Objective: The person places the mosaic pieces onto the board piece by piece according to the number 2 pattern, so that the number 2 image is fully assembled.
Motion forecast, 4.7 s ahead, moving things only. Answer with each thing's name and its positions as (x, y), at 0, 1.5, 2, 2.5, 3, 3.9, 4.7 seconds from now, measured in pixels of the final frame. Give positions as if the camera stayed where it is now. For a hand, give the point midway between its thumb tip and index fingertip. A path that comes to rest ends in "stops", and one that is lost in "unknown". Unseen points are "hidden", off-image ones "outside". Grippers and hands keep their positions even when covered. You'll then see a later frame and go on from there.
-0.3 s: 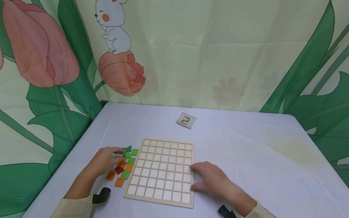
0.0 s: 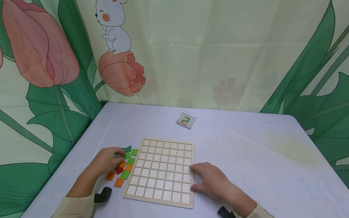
light green square tile: (127, 155) (127, 155) (127, 155) (126, 154) (127, 155) (148, 151) (156, 151)
left hand: (127, 159) (128, 156) (128, 156) (128, 155) (128, 156) (150, 151) (159, 151)

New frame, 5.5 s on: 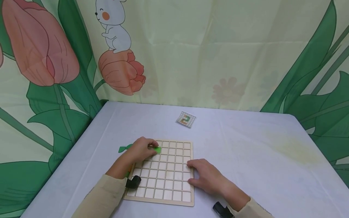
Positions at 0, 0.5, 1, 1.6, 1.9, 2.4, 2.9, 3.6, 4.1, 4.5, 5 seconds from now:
light green square tile: (134, 151) (134, 151) (134, 151) (134, 151) (134, 151) (134, 151) (134, 151) (135, 148) (151, 149) (158, 149) (164, 151)
left hand: (160, 151) (152, 147) (138, 147) (126, 154) (123, 153) (129, 151) (137, 151) (138, 149) (153, 150) (161, 150) (167, 151)

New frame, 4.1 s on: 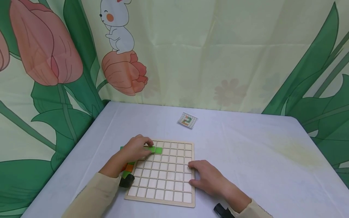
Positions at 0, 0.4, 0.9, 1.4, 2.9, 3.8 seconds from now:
light green square tile: (152, 150) (160, 150) (165, 151) stops
left hand: (154, 150) (162, 151) (168, 152) (169, 152) (139, 149) (133, 149)

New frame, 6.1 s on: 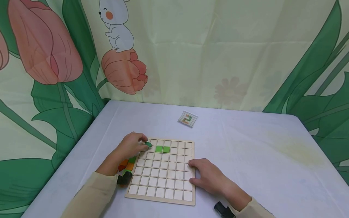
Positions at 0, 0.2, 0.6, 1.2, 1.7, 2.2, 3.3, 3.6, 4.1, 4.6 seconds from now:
dark green quarter-circle tile: (148, 144) (156, 145) (163, 147) (169, 149) (172, 149) stops
left hand: (150, 145) (157, 146) (165, 148) (170, 150) (173, 150) (175, 150) (176, 151) (175, 151) (166, 148) (155, 146)

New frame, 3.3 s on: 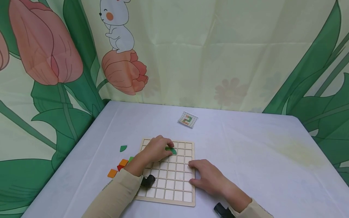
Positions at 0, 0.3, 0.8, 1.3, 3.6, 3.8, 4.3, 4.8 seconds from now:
left hand: (176, 152) (175, 152) (166, 149) (155, 147) (135, 157) stops

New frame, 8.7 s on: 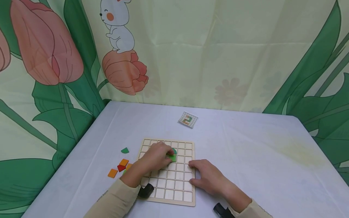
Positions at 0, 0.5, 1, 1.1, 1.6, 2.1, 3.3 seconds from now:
left hand: (175, 158) (175, 159) (170, 155) (167, 153) (154, 149) (144, 147) (129, 151)

